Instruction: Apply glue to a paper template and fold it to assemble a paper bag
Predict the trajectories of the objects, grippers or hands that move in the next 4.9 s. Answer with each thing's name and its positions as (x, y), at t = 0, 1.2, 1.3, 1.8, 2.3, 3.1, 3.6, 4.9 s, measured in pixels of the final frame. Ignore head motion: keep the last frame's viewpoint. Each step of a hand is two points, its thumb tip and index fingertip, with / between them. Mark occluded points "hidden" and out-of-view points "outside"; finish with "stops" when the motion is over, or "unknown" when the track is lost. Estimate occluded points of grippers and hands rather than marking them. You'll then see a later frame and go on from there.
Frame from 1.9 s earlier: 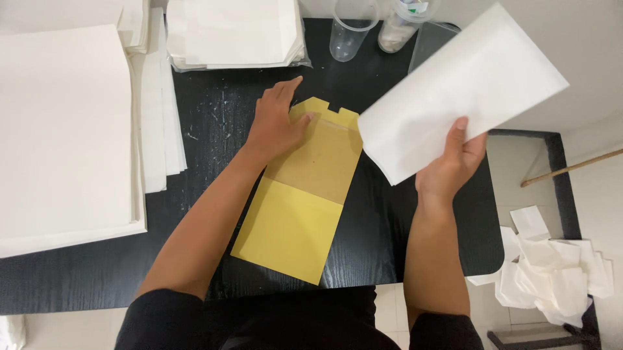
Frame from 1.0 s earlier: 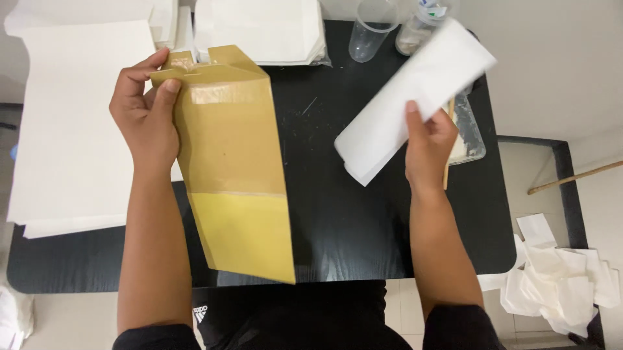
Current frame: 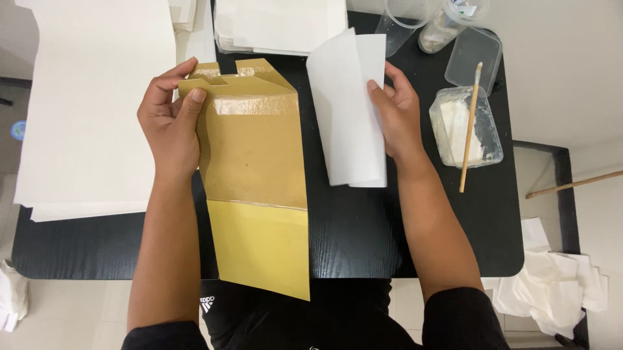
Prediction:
yellow cardboard bag template: (253, 188) (292, 179) (294, 180) (320, 164) (328, 167) (328, 176) stops
white paper sheet: (348, 109) (349, 118) (348, 121) (370, 125) (331, 79) stops
left hand: (199, 88)/(190, 88) (256, 82)/(246, 82) (262, 85)/(251, 83) (301, 77)/(295, 70) (308, 88)/(304, 82) (310, 98)/(304, 97) (311, 99)/(306, 100) (317, 100)/(309, 101)
right hand: (371, 83)/(376, 63) (349, 132)/(353, 105) (347, 137)/(349, 108) (370, 119)/(377, 93) (375, 119)/(373, 96) stops

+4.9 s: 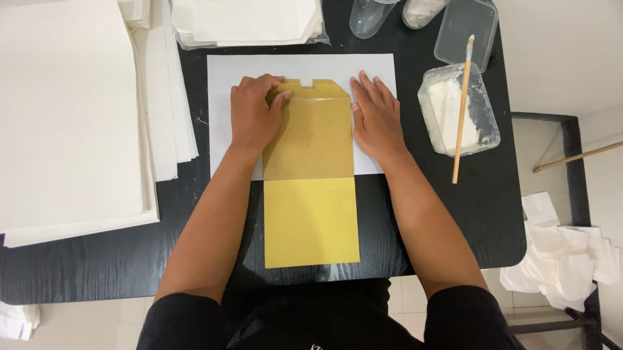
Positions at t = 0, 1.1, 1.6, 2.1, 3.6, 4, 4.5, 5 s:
left hand: (290, 92)/(281, 93) (288, 91)/(280, 94) (289, 90)/(281, 93) (290, 91)/(281, 93) (319, 121)/(311, 90) stops
right hand: (356, 104)/(352, 81) (346, 97)/(343, 88) (346, 96)/(343, 87) (345, 97)/(343, 87) (361, 99)/(384, 57) (391, 104)/(435, 54) (392, 107)/(409, 73) (387, 108)/(388, 111)

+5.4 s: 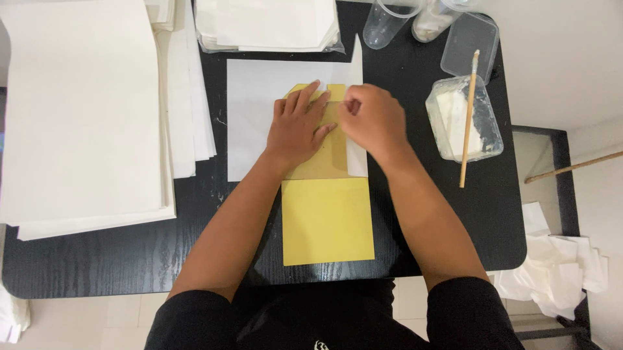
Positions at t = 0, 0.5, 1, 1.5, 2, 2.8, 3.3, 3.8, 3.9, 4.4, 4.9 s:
white paper sheet: (302, 74) (307, 72) (335, 111) (340, 109) (338, 136) (340, 100) (339, 141) (341, 104) (341, 114) (334, 118) (331, 117)
left hand: (331, 125)/(326, 96) (316, 113)/(324, 99) (323, 120)/(323, 101) (329, 118)/(320, 99) (364, 98)/(361, 69) (354, 150)/(361, 126) (374, 133)/(372, 82) (346, 172)/(354, 128) (340, 184)/(345, 146) (333, 188)/(339, 155) (332, 188)/(337, 156)
right hand: (343, 106)/(348, 113) (324, 118)/(329, 124) (367, 156)/(364, 135) (357, 161)/(358, 145) (359, 159)/(360, 144) (359, 169)/(360, 144) (360, 169)/(367, 132) (362, 170)/(368, 130) (361, 170)/(365, 131) (354, 126)/(357, 99) (340, 106)/(352, 71)

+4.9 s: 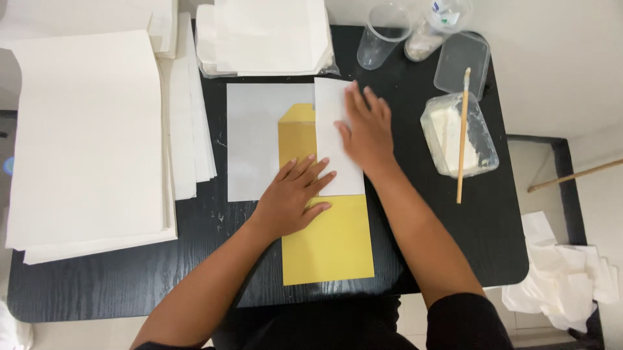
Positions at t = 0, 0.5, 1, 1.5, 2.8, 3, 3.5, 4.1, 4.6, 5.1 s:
white paper sheet: (328, 136) (322, 135) (268, 141) (270, 143) (319, 135) stops
left hand: (331, 207)/(334, 174) (321, 191)/(317, 168) (260, 148)/(242, 121) (274, 155)/(256, 124) (322, 133)/(315, 144) (324, 136)/(321, 151) (316, 167)/(313, 136) (317, 160)/(315, 129) (317, 160)/(300, 123) (321, 163)/(294, 122)
right hand: (337, 125)/(347, 91) (319, 136)/(325, 108) (320, 137)/(326, 107) (320, 135)/(327, 106) (324, 138)/(326, 106) (328, 137)/(326, 107) (331, 131)/(326, 107) (334, 130)/(330, 107) (333, 129)/(333, 101) (335, 125)/(351, 98)

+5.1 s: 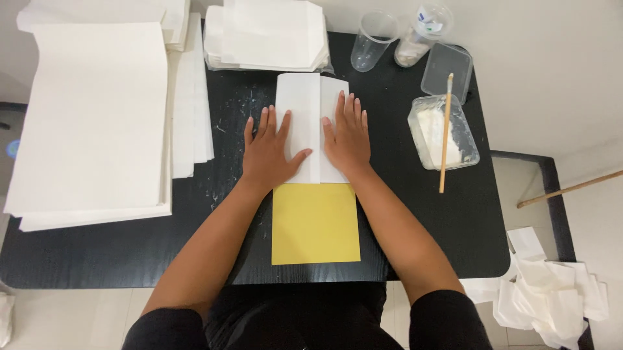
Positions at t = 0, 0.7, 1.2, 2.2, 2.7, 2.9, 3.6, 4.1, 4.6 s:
yellow cardboard bag template: (313, 186) (334, 204) (341, 206) stops
white paper sheet: (312, 128) (330, 146) (339, 148) stops
left hand: (311, 152)/(288, 113) (329, 169)/(311, 135) (339, 175)/(332, 141) (319, 134)/(310, 103) (344, 167)/(344, 130) (342, 163)/(346, 129) (324, 154)/(312, 110) (321, 154)/(305, 108) (324, 141)/(312, 106)
right hand: (325, 117)/(342, 94) (344, 156)/(347, 133) (343, 164)/(355, 134) (340, 164)/(339, 144) (346, 162)/(346, 137) stops

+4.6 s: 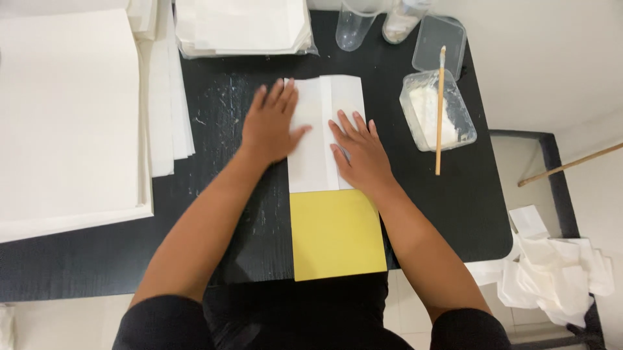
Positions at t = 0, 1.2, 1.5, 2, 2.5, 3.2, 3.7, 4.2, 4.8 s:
white paper sheet: (326, 132) (326, 133) (327, 132) (326, 131) (326, 131) (326, 131) (328, 128) (276, 133) (279, 123)
left hand: (311, 128)/(296, 91) (319, 142)/(308, 108) (311, 113)/(290, 83) (338, 169)/(320, 130) (338, 203)/(326, 148) (314, 180)/(331, 170) (297, 165)/(293, 150) (233, 169)/(238, 163) (333, 153)/(334, 113)

